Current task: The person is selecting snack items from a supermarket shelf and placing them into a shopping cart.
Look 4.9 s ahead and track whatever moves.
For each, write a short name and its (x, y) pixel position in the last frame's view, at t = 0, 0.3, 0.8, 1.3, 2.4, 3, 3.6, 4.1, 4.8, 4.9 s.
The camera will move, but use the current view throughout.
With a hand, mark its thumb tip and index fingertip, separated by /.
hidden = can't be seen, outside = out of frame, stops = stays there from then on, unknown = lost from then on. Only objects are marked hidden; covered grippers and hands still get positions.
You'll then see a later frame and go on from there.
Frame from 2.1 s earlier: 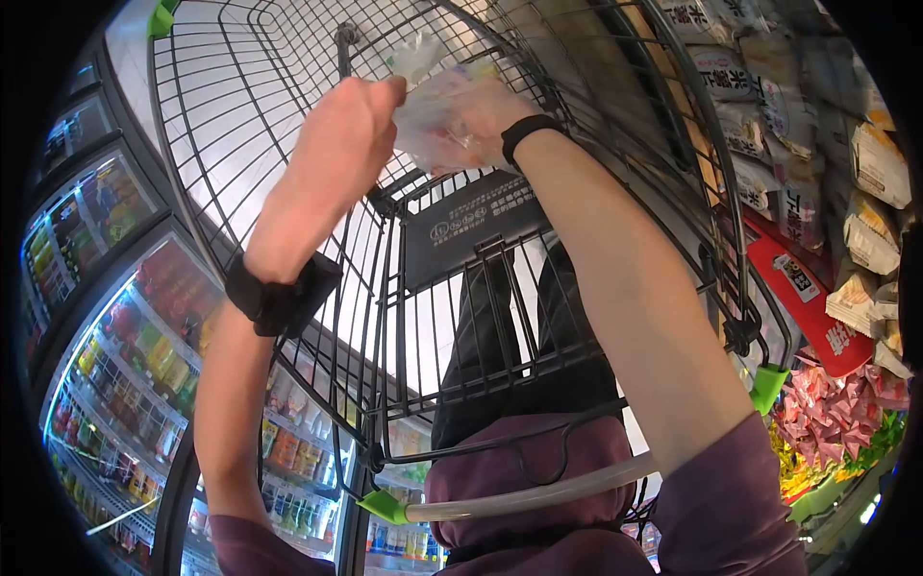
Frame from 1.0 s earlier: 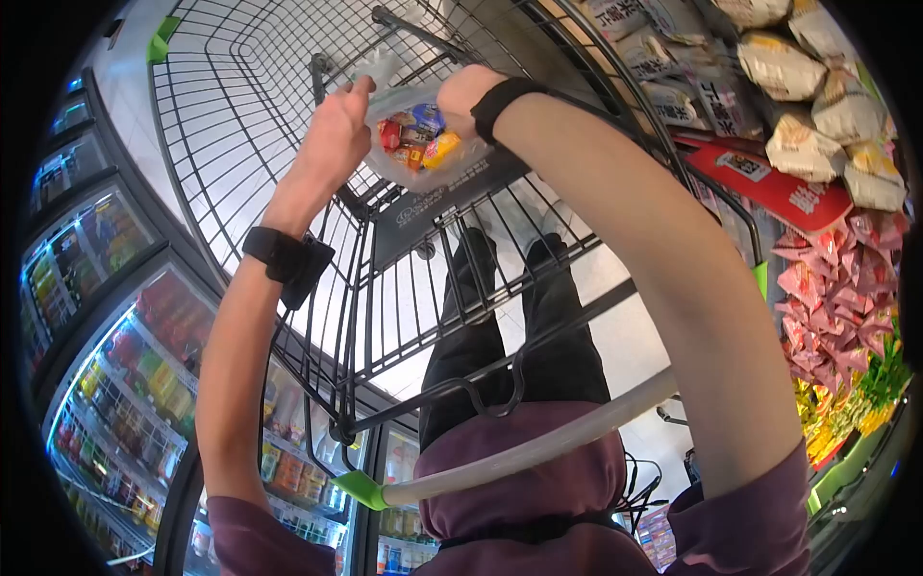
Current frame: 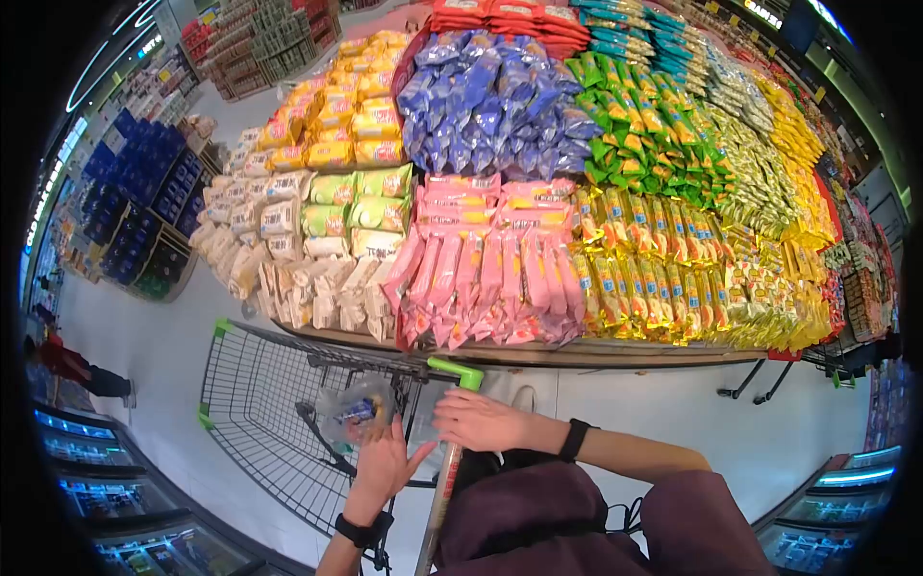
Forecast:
red wafer snack packet: (557, 14) (557, 14) (557, 14) (557, 14) (560, 14) (533, 5) (558, 107) (574, 142) (620, 205) (622, 205)
left hand: (433, 447)/(394, 418) (442, 451)/(399, 411) (409, 417)/(407, 419) (582, 289)/(565, 287) (576, 86)/(566, 86) (525, 13)/(542, 36) (557, 93)/(553, 97) (560, 131)/(553, 128) (616, 217)/(618, 191) (619, 218)/(620, 193)
right hand: (448, 441)/(439, 427) (459, 453)/(448, 435) (487, 440)/(477, 436) (666, 239)/(645, 221) (547, 26)/(551, 14) (564, 21)/(556, 4) (602, 84)/(589, 63) (600, 129)/(577, 125) (636, 215)/(643, 196) (637, 218)/(649, 199)

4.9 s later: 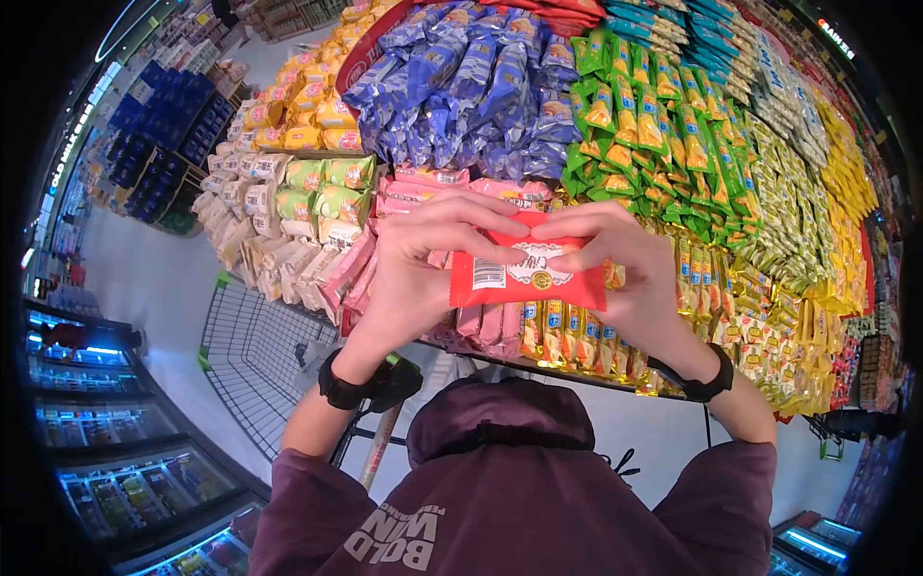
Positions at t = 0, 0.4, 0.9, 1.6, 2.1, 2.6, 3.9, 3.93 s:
red wafer snack packet: (528, 269) (538, 249) (512, 232) (505, 204) (521, 186) (526, 208) (523, 268) (524, 269)
left hand: (517, 288)/(519, 259) (517, 269)/(512, 240) (497, 231)/(499, 214) (502, 237)/(495, 185) (473, 201)/(446, 159) (483, 195)/(493, 176) (507, 296)/(508, 269) (507, 296)/(507, 272)
right hand: (551, 285)/(567, 268) (556, 273)/(571, 238) (558, 230)/(579, 175) (519, 271)/(529, 189) (550, 216)/(544, 172) (574, 223)/(535, 203) (544, 291)/(553, 274) (544, 293)/(553, 274)

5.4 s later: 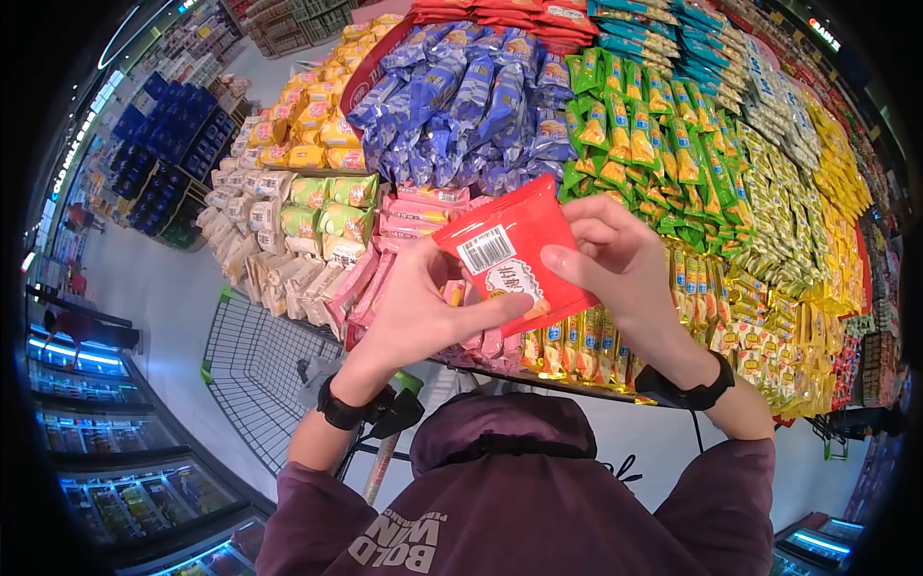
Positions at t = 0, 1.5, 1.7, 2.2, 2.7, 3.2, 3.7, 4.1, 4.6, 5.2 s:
red wafer snack packet: (516, 256) (512, 288) (500, 299) (474, 290) (487, 275) (483, 266) (444, 272) (439, 265) (439, 255) (511, 236)
red wafer snack packet: hidden hidden hidden outside outside outside outside outside outside (633, 223)
left hand: (521, 303)/(511, 243) (482, 303)/(483, 269) (480, 313)/(477, 279) (471, 299)/(465, 273) (482, 285)/(475, 259) (477, 274)/(471, 251) (440, 281)/(433, 265) (434, 271)/(427, 255) (426, 253)/(421, 242) (505, 238)/(504, 224)
right hand: (548, 256)/(555, 220) (539, 305)/(542, 272) (531, 316)/(530, 281) (501, 310)/(508, 251) (533, 258)/(527, 218) (532, 28)/(533, 1) (492, 20)/outside (499, 9)/(504, 1) outside (631, 245)/(640, 198)

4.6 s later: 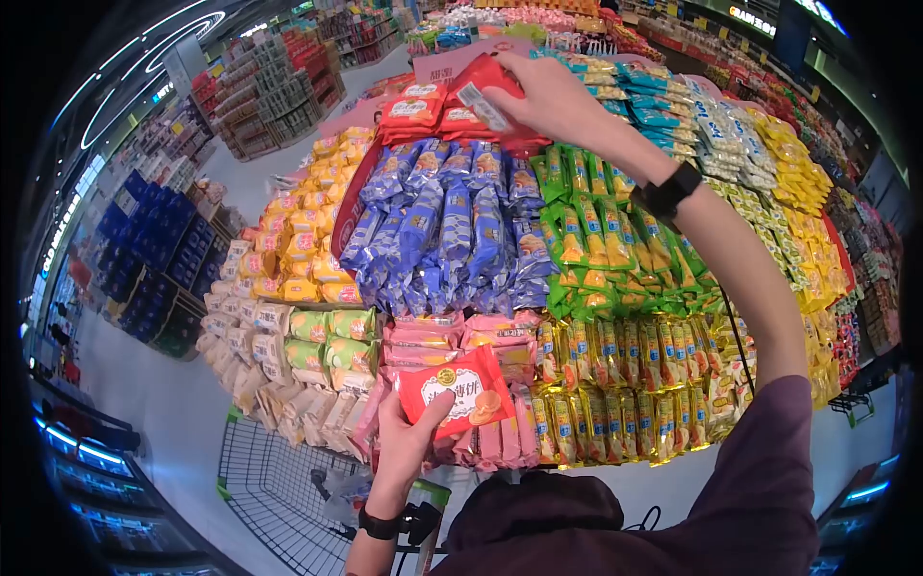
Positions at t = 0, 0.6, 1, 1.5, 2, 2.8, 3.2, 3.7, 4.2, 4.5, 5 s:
red wafer snack packet: (454, 393) (517, 372) (559, 376) (587, 377) (578, 382) (582, 392) (588, 372) (582, 379) (579, 386) (593, 384) (570, 379)
red wafer snack packet: (487, 98) (622, 367) (679, 360) (697, 372) (680, 377) (690, 383) (693, 415) (667, 404) stops
left hand: (443, 395)/(435, 382) (513, 377)/(508, 360) (559, 384)/(545, 364) (626, 390)/(595, 363) (626, 391)/(592, 362) (622, 402)/(592, 379) (591, 393)/(580, 378) (611, 402)/(581, 372) (619, 400)/(587, 372) (622, 417)/(599, 376) (578, 378)/(553, 343)
right hand: (488, 90)/(500, 70) (621, 362)/(623, 312) (669, 351)/(665, 317) (670, 372)/(667, 343) (672, 365)/(650, 352) (666, 390)/(665, 361) (664, 416)/(668, 412) (640, 444)/(656, 401) (659, 397)/(656, 371) (655, 405)/(660, 379) (658, 393)/(661, 365)

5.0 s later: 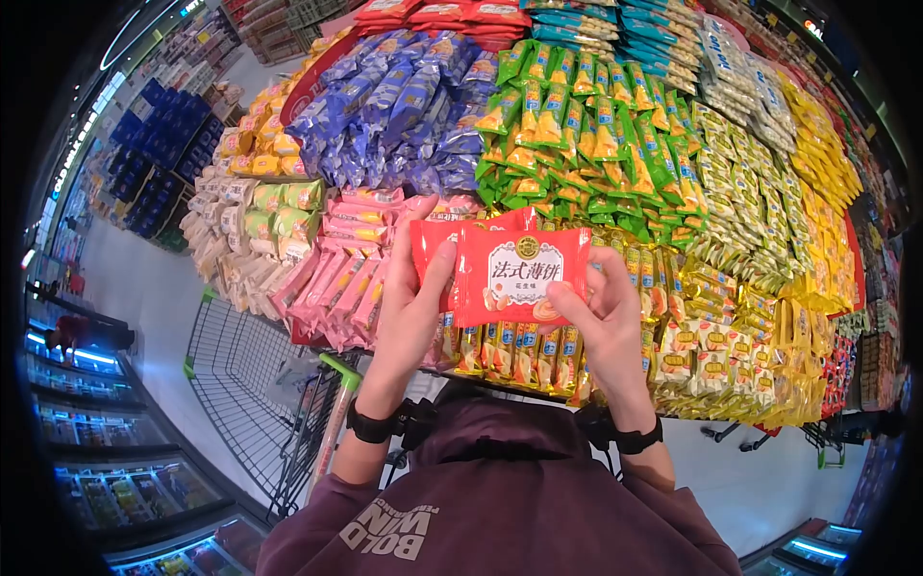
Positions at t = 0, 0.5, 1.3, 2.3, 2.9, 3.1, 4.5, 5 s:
red wafer snack packet: (444, 245) (481, 257) (434, 265) (501, 298) (465, 334) (379, 357) (278, 387) (309, 400)
red wafer snack packet: (522, 275) (523, 307) (499, 277) (512, 309) (423, 370) (284, 384) (252, 386) (280, 393)
left hand: (448, 242)/(436, 202) (460, 253)/(452, 216) (456, 269)/(448, 233) (501, 312)/(485, 274) (469, 380)/(466, 327) (385, 395)/(379, 349) (273, 381)/(272, 382) (264, 373)/(264, 375)
right hand: (553, 289)/(570, 259) (551, 320)/(551, 295) (536, 297)/(556, 261) (545, 307)/(553, 269) (484, 382)/(498, 318) (399, 402)/(401, 341) (286, 387)/(287, 384) (301, 397)/(309, 396)

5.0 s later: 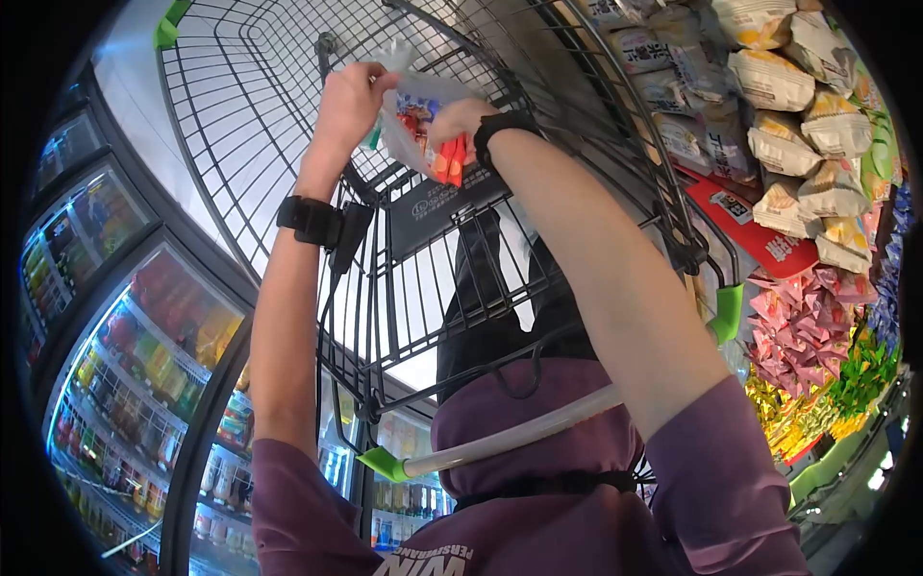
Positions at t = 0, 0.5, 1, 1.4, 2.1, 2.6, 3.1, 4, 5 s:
clear plastic bag of snacks: (425, 122) (434, 119) (442, 115) (447, 110) (440, 103) (440, 104) (445, 103) (442, 113) (438, 114)
red wafer snack packet: (444, 158) (415, 124) (416, 106) (421, 102) (423, 97) (418, 107) (425, 125) (425, 125) (447, 133)
red wafer snack packet: (454, 158) (421, 125) (423, 101) (428, 96) (430, 91) (418, 78) (430, 84) (430, 84) (437, 105)
left hand: (398, 75)/(384, 74) (395, 73)/(392, 78) (395, 71)/(390, 72) (405, 68)/(397, 69) (403, 66)/(392, 66) (396, 63)/(387, 65) (413, 75)/(400, 80) (420, 92)/(413, 92) (410, 135)/(390, 135)
right hand: (431, 145)/(442, 146) (398, 106)/(404, 108) (415, 98)/(435, 92) (417, 90)/(412, 72) (427, 86)/(419, 78) (424, 117)/(425, 89) (443, 120)/(435, 97) (438, 117)/(422, 87) (496, 87)/(494, 83)

